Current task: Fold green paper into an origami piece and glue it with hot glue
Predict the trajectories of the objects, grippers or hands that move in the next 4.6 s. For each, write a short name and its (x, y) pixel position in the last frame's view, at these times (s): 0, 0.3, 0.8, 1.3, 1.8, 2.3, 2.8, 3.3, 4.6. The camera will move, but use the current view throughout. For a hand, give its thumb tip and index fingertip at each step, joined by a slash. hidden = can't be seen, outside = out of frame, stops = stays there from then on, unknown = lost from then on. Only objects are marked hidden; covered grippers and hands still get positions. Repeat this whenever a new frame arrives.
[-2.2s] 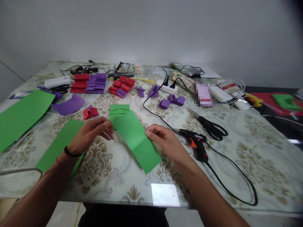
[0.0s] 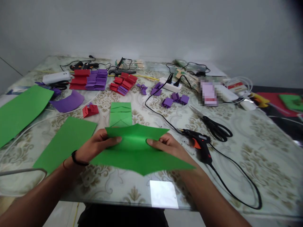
green paper sheet with creases: (138, 149) (140, 160) (133, 157) (132, 156) (134, 153) (135, 175) (134, 166) (128, 159) (127, 167)
left hand: (125, 139)/(128, 141) (119, 146)/(132, 141) (124, 144)/(126, 126) (124, 150)/(129, 124) (124, 137)/(123, 140) (125, 145)/(131, 142) (126, 145)/(128, 134) (128, 143)/(127, 127) (130, 150)/(115, 154)
right hand: (146, 140)/(144, 144) (154, 145)/(141, 138) (150, 145)/(140, 134) (145, 139)/(139, 128) (145, 142)/(138, 137) (144, 148)/(138, 142) (149, 151)/(139, 140) (137, 147)/(135, 138) (130, 147)/(139, 154)

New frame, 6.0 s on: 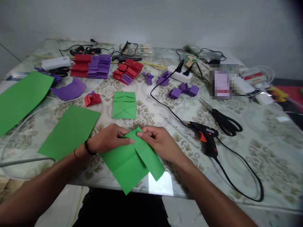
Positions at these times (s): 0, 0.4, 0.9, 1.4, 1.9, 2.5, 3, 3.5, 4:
green paper sheet with creases: (132, 159) (131, 159) (128, 151) (128, 154) (127, 154) (132, 158) (132, 160) (132, 160) (131, 154)
left hand: (135, 141)/(120, 143) (134, 142)/(121, 146) (130, 134)/(115, 136) (131, 137)/(131, 129) (131, 134)/(129, 128) (132, 135)/(129, 137) (134, 137)/(133, 139) (134, 137)/(133, 139) (130, 131)/(129, 135)
right hand: (135, 134)/(141, 141) (135, 133)/(139, 142) (136, 138)/(146, 143) (136, 140)/(146, 145) (143, 137)/(146, 140) (140, 136)/(142, 139) (138, 139)/(139, 141) (139, 138)/(139, 139) (148, 133)/(149, 135)

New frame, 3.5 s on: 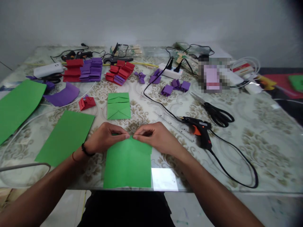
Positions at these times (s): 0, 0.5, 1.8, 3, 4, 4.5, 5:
green paper sheet with creases: (128, 160) (128, 154) (124, 155) (145, 157) (137, 143) (133, 116) (130, 132)
left hand: (129, 137)/(129, 139) (125, 132)/(124, 135) (125, 132)/(123, 135) (120, 129)/(120, 127) (122, 137)/(130, 132) (121, 125)/(121, 111) (123, 129)/(120, 132)
right hand: (134, 137)/(134, 138) (142, 132)/(144, 134) (149, 130)/(149, 131) (145, 133)/(145, 135) (143, 126)/(143, 123) (145, 122)/(141, 118) (141, 128)/(139, 124)

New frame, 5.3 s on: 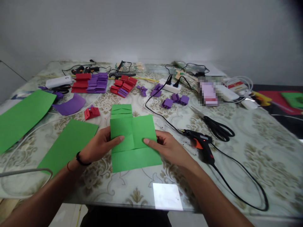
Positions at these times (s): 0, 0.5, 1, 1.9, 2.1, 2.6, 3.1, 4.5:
green paper sheet with creases: (134, 143) (137, 156) (136, 154) (130, 151) (130, 158) (131, 158) (131, 160) (127, 151)
left hand: (125, 137)/(128, 133) (126, 145)/(131, 140) (122, 145)/(128, 134) (129, 139)/(127, 143) (130, 143)/(123, 151) (131, 144)/(125, 151) (130, 144)/(127, 150) (125, 135)/(123, 138)
right hand: (143, 140)/(139, 139) (145, 145)/(138, 143) (156, 155)/(142, 142) (133, 149)/(137, 148) (133, 146)/(134, 148) (133, 149)/(134, 149) (135, 143)/(143, 153) (131, 147)/(140, 156)

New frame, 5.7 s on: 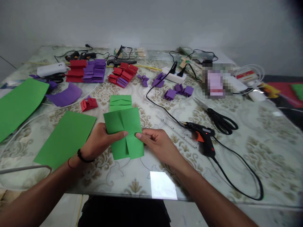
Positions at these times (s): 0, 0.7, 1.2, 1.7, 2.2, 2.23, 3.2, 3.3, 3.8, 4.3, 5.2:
green paper sheet with creases: (125, 134) (129, 144) (129, 146) (129, 146) (127, 141) (127, 141) (121, 129) (120, 129) (129, 139) (132, 143) (135, 144)
left hand: (130, 132)/(128, 129) (133, 141)/(131, 139) (132, 144)/(131, 140) (132, 143)/(126, 145) (129, 138)/(125, 135) (129, 137)/(125, 135) (125, 127)/(122, 123) (124, 127)/(122, 122) (129, 135)/(125, 121) (130, 157)/(134, 136) (130, 157)/(136, 138)
right hand: (134, 133)/(147, 145) (139, 129)/(149, 141) (141, 127)/(153, 140) (144, 125)/(146, 139) (133, 136)/(143, 146) (133, 136)/(143, 146) (130, 141)/(142, 148) (131, 141)/(140, 148) (135, 137)/(137, 128) (139, 158)/(132, 142) (144, 159)/(135, 142)

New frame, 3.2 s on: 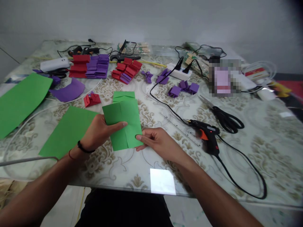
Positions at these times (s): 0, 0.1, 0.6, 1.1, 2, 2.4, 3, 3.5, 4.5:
green paper sheet with creases: (124, 125) (123, 125) (132, 135) (134, 140) stops
left hand: (128, 123)/(125, 119) (127, 123)/(125, 119) (132, 131)/(128, 117) (132, 153)/(137, 132) (132, 153)/(138, 135) (131, 151)/(137, 135) (130, 150)/(138, 134) (136, 153)/(138, 131) (135, 155)/(137, 133)
right hand: (133, 137)/(145, 144) (134, 137)/(143, 144) (138, 133)/(140, 125) (141, 154)/(134, 138) (146, 155)/(137, 139) (146, 156)/(136, 141) (145, 162)/(135, 145) stops

